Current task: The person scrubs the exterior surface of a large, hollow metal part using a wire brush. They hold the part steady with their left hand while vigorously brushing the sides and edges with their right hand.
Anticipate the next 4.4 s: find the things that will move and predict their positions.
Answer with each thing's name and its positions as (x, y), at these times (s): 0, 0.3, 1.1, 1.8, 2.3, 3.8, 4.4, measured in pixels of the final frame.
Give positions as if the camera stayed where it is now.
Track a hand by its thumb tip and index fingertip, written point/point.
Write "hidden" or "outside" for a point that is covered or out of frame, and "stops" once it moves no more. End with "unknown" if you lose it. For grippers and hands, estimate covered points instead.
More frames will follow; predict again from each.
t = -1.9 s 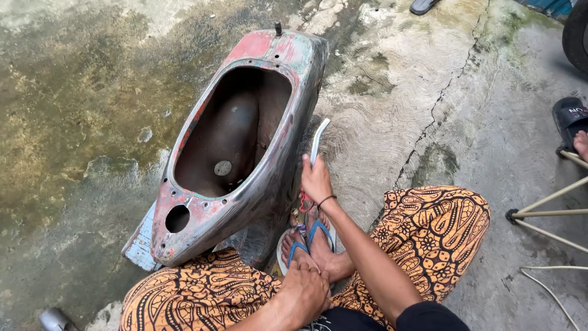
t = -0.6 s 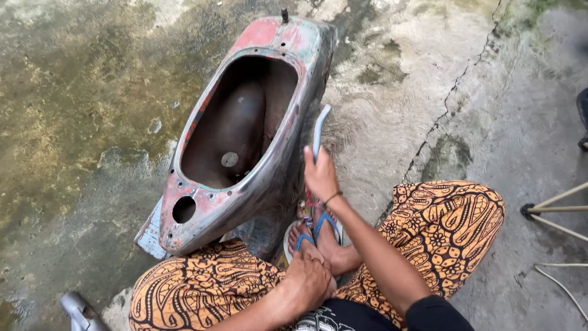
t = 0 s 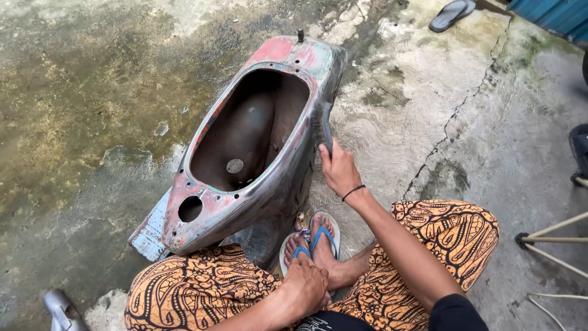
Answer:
wire brush with red handle: (328, 143) (311, 179) (301, 186) (327, 144) (326, 141) (317, 160) (306, 177)
right hand: (322, 147)/(323, 150) (308, 176)/(311, 180) (301, 182)/(305, 187) (318, 148)/(321, 151) (318, 150)/(321, 149) (309, 162)/(312, 169) (299, 181)/(303, 179)

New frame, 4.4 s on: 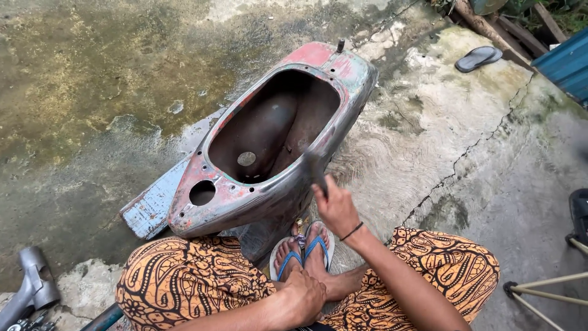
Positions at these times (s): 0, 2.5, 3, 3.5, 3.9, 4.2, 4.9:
wire brush with red handle: (322, 184) (310, 192) (301, 197) (290, 207) (295, 204) (327, 174) (298, 206)
left hand: (325, 317)/(317, 288) (322, 286)/(319, 264) (319, 241)/(357, 251) (324, 314)/(317, 286) (325, 312)/(318, 285) (325, 312)/(319, 283) (321, 312)/(315, 280)
right hand: (315, 187)/(317, 185) (310, 192)/(314, 199) (303, 197)/(308, 203) (290, 209)/(298, 213) (293, 204)/(298, 208) (318, 177)/(321, 185) (292, 206)/(303, 210)

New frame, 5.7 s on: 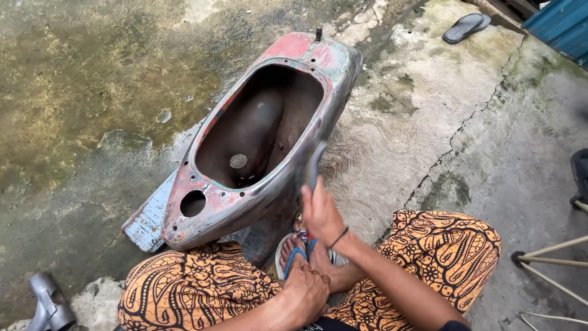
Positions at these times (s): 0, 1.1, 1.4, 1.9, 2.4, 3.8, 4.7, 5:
wire brush with red handle: (311, 187) (291, 192) (310, 174) (306, 182) (301, 191) (315, 178) (324, 168) (305, 192)
left hand: (331, 308)/(322, 275) (327, 296)/(318, 279) (328, 300)/(317, 282) (332, 311)/(322, 281) stops
right hand: (305, 187)/(303, 186) (291, 195)/(296, 195) (306, 176)/(307, 173) (302, 183)/(303, 182) (299, 191)/(300, 188) (307, 180)/(307, 176) (314, 174)/(315, 170) (301, 192)/(303, 195)

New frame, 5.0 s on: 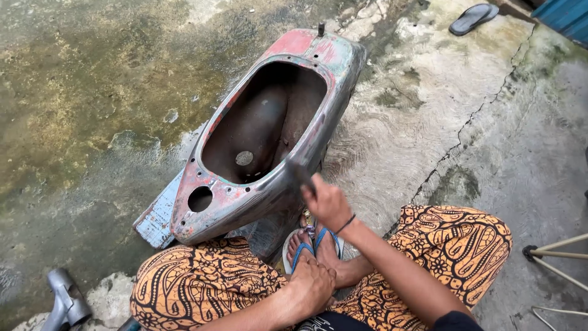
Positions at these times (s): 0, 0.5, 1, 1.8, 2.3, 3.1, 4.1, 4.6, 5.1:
wire brush with red handle: (310, 187) (321, 168) (330, 165) (331, 161) (340, 143) (326, 172) (328, 183) (333, 180) (329, 194)
left hand: (336, 302)/(328, 272) (337, 298)/(328, 269) (338, 300)/(326, 273) (242, 190)/(217, 195) (238, 195)/(210, 210) (256, 211)/(215, 214) stops
right hand: (305, 187)/(307, 190) (313, 172)/(318, 176) (322, 164)/(324, 175) (334, 153)/(332, 149) (339, 118)/(338, 126) (320, 144)/(322, 142) (322, 146)/(320, 151) (324, 148)/(322, 154) (320, 159)/(320, 165)

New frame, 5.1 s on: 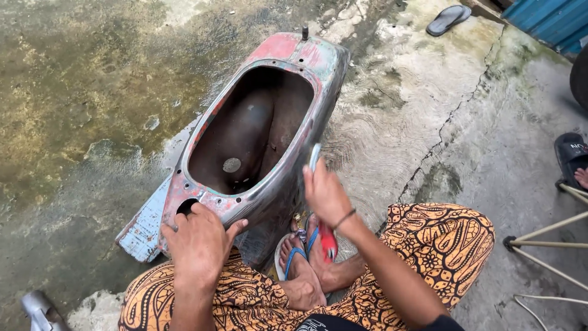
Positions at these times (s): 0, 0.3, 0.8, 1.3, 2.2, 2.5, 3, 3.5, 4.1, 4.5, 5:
wire brush with red handle: (319, 200) (329, 172) (329, 166) (330, 162) (345, 175) (343, 173) (342, 173) (343, 178) (341, 193) (343, 193) (326, 191)
left hand: (247, 225)/(201, 223) (247, 224)/(201, 223) (247, 225)/(201, 222) (244, 219)/(202, 224) (331, 224)/(321, 228) (330, 223)/(321, 229) (328, 223)/(323, 231) (321, 228)/(324, 220) (337, 232)/(331, 244) (339, 234)/(331, 251) (329, 230)/(326, 252)
right hand: (308, 164)/(308, 171) (319, 140)/(319, 149) (318, 137)/(320, 144) (324, 130)/(319, 137) (372, 138)/(360, 124) (368, 135)/(357, 123) (365, 131)/(352, 118) (384, 140)/(366, 137) (383, 147)/(345, 154) (384, 144)/(352, 144) (361, 153)/(343, 151)

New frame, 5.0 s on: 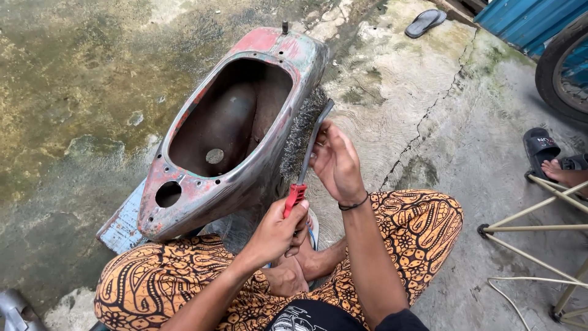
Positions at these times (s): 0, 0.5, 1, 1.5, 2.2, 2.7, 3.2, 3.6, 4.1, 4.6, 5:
wire brush with red handle: (302, 165) (311, 170) (308, 174) (325, 170) (287, 177) (284, 181) (284, 181) (297, 146) (302, 134) (304, 137) (299, 152)
left hand: (306, 203)/(303, 224) (312, 208)/(305, 229) (314, 206)/(304, 228) (327, 237)/(313, 231) (312, 272)/(294, 246) (314, 277)/(294, 249) (315, 280)/(293, 252) (315, 280)/(292, 255) (315, 278)/(292, 253) (312, 278)/(292, 252) (313, 275)/(292, 248)
right hand: (334, 129)/(317, 127) (330, 127)/(325, 128) (330, 131)/(322, 134) (334, 138)/(331, 139) (287, 144)/(285, 153) (279, 145)/(277, 157) (279, 145)/(278, 158) (290, 119)/(289, 129) (297, 108)/(295, 117) (298, 111)/(299, 120) (289, 127)/(290, 135)

